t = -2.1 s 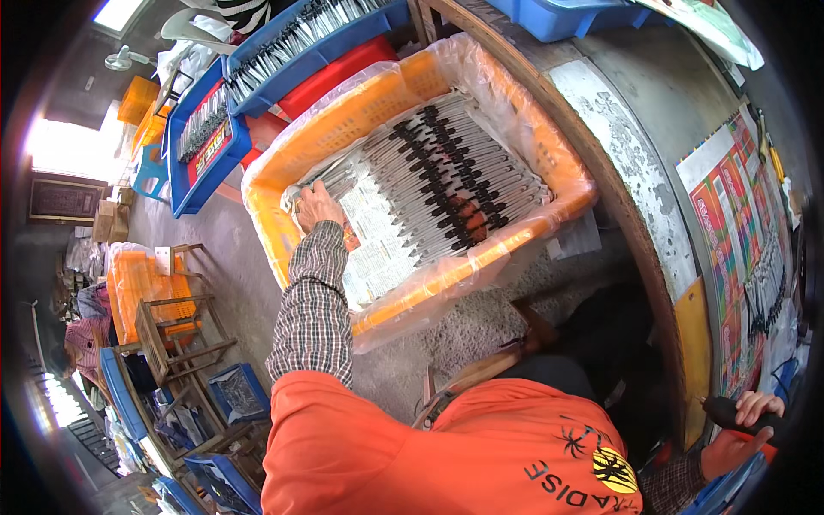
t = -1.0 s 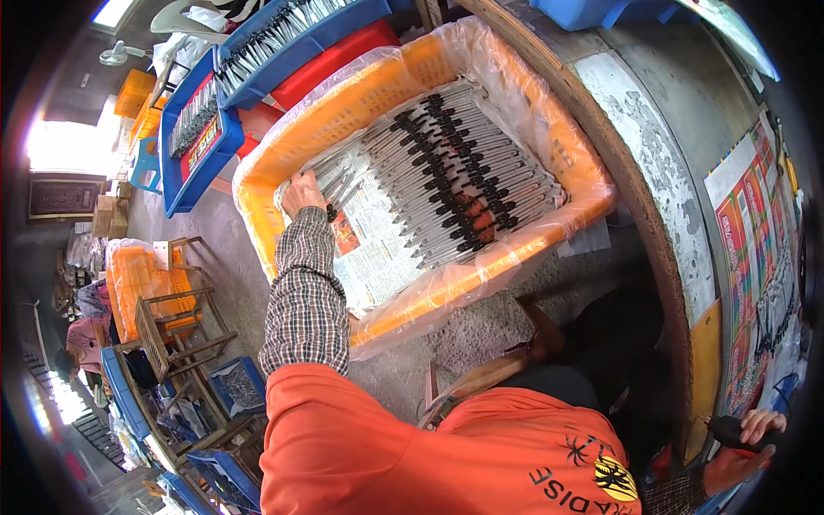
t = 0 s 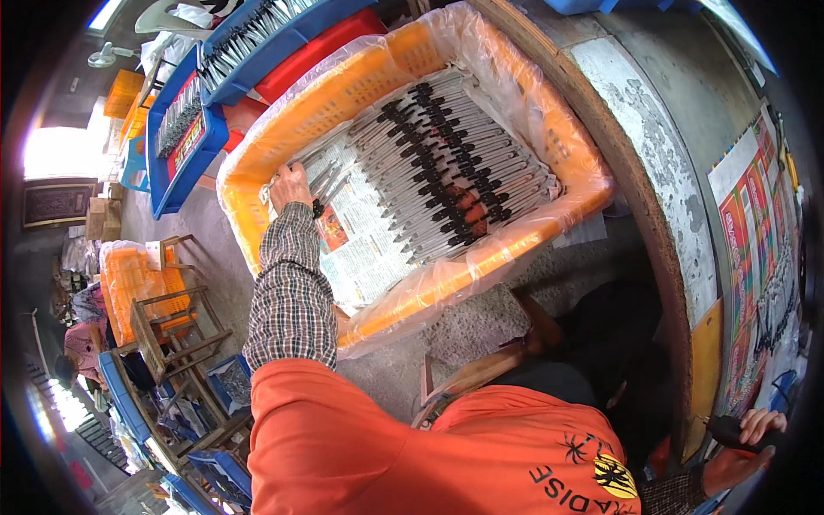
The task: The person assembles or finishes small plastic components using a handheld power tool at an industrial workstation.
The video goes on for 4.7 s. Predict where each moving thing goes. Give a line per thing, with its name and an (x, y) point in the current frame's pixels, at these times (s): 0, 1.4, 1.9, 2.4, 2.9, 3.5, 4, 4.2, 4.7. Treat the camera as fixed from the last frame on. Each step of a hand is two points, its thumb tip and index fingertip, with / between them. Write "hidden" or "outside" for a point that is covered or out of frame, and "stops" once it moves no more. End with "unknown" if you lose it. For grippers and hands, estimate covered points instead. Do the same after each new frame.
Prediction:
left hand: (294, 177)/(294, 172) (298, 186)/(293, 183) (296, 188)/(292, 180) (299, 186)/(300, 184) (302, 184)/(301, 180) (299, 174)/(298, 169) (300, 174)/(301, 175) (298, 181)/(300, 177) (301, 188)/(302, 186)

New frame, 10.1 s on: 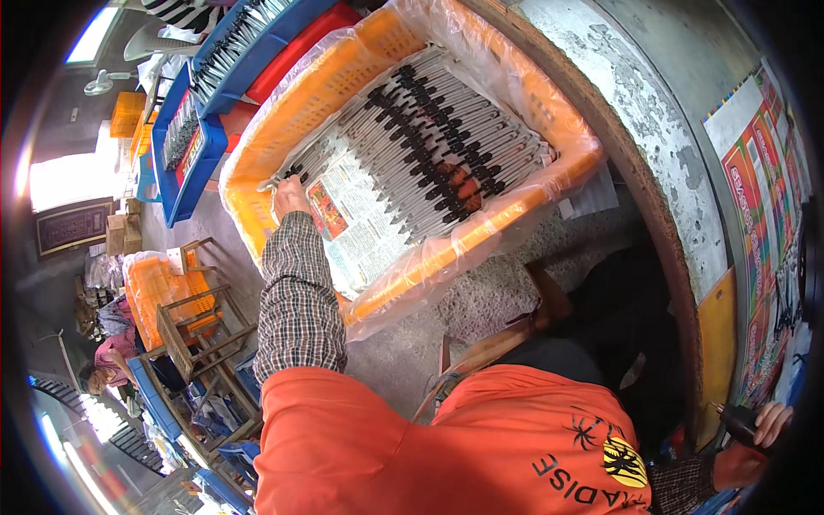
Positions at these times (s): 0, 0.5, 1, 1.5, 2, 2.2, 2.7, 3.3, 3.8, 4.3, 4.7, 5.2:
black and orange electric screwdriver: hidden hidden (750, 427) (747, 437) (747, 445) (748, 442) (749, 438) (745, 454) hidden hidden hidden hidden
bunch of metal compasses with black heads: (309, 161) (310, 162) (308, 162) (302, 176) (302, 176) (302, 176) (307, 164) (312, 161) (314, 185) stops
metal compass with black head: hidden hidden hidden hidden hidden hidden hidden hidden hidden (779, 321) (768, 303) (787, 288)
left hand: (300, 188)/(293, 186) (300, 188)/(293, 185) (296, 182)/(296, 180) (402, 176)/(392, 168) (406, 183)/(398, 173) (373, 183)/(359, 164) (336, 184)/(300, 174) (329, 181)/(299, 173) (509, 194)/(530, 168) (771, 304)/(779, 302) (770, 290)/(776, 282) (781, 285)/(785, 279)

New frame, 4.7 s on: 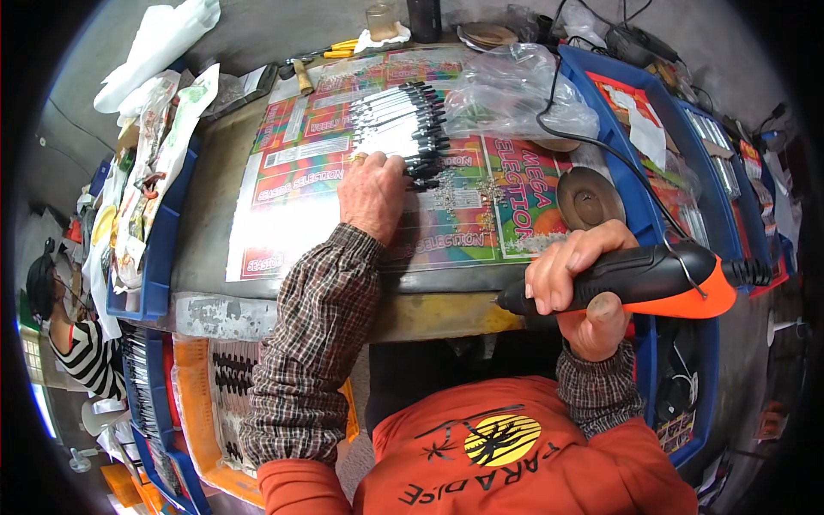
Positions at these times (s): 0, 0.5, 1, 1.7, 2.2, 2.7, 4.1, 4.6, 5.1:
black and orange electric screwdriver: (631, 282) (619, 240) (592, 219) (600, 234) (596, 250) (596, 251) (627, 293) (593, 334) (546, 361)
metal compass with black head: (413, 184) (389, 162) (388, 203) (447, 292) (448, 295) (452, 293) (436, 297) (417, 344) (430, 358)
left hand: (403, 179)/(397, 170) (391, 169)/(383, 164) (391, 210)/(388, 201) (441, 299)/(447, 284) (442, 300)/(443, 295) (438, 300)/(450, 278) (431, 303)/(438, 288) (418, 349)/(421, 331) (431, 350)/(435, 342)
right hand: (610, 309)/(581, 253) (595, 241)/(571, 206) (540, 209)/(544, 186) (607, 221)/(574, 195) (640, 253)/(577, 209) (653, 255)/(575, 213) (680, 315)/(607, 247) (624, 380)/(562, 278) (559, 410)/(515, 307)

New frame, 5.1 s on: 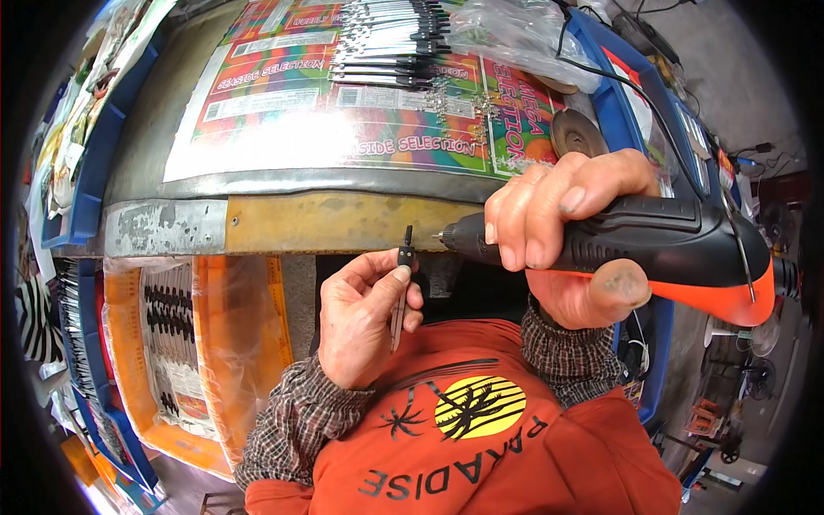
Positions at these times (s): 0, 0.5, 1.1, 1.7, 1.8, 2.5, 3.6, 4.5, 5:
black and orange electric screwdriver: (628, 247) (602, 246) (585, 239) (559, 240) (552, 236) (560, 257) (525, 240) (635, 260) (670, 228)
metal compass with black head: (403, 279) (409, 265) (411, 260) (414, 257) (411, 258) (414, 259) (412, 259) (404, 258) (272, 148)
left hand: (406, 269)/(410, 260) (413, 260)/(413, 263) (413, 259)/(415, 263) (417, 261)/(418, 262) (417, 261)/(418, 262) (418, 258)/(419, 259) (419, 259)/(421, 263) (403, 265)/(397, 247) (266, 161)/(267, 142)
right hand: (652, 307)/(579, 184) (631, 319)/(554, 194) (614, 309)/(535, 193) (566, 352)/(496, 207) (569, 345)/(497, 205) (594, 375)/(505, 217) (549, 359)/(470, 208) (656, 335)/(588, 219) (638, 259)/(607, 185)

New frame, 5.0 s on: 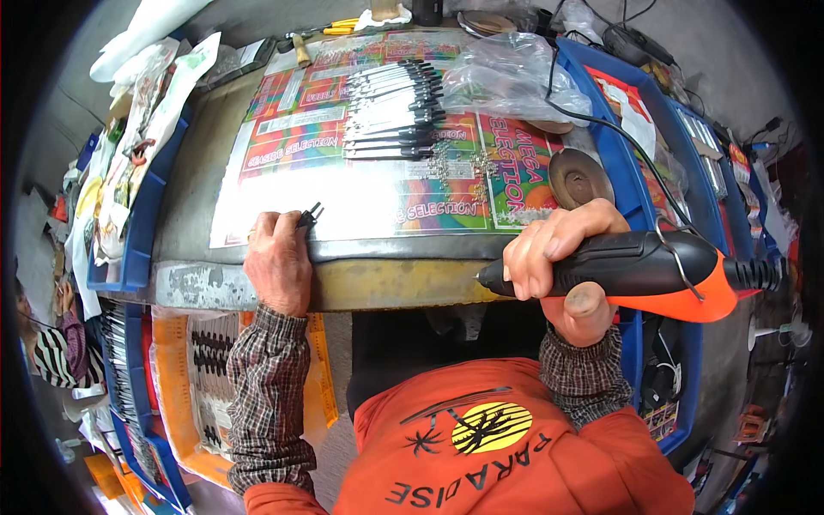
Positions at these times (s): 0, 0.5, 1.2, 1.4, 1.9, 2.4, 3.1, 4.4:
black and orange electric screwdriver: (621, 270) (632, 244) (616, 209) (604, 197) (583, 191) (588, 212) (589, 212) (581, 206)
metal compass with black head: (389, 154) (398, 156) (403, 162) (405, 169) (418, 227) (444, 264) stops
left hand: (299, 231)/(298, 216) (385, 166)/(385, 156) (399, 169)/(395, 160) (398, 180)/(398, 165) (417, 240)/(414, 222) (434, 275)/(441, 259) stops
right hand: (578, 307)/(563, 240) (582, 269)/(569, 217) (579, 203)/(567, 178) (562, 186)/(555, 163) (558, 182)/(547, 158) (636, 220)/(574, 172) (641, 225)/(572, 178) (597, 210)/(568, 169)

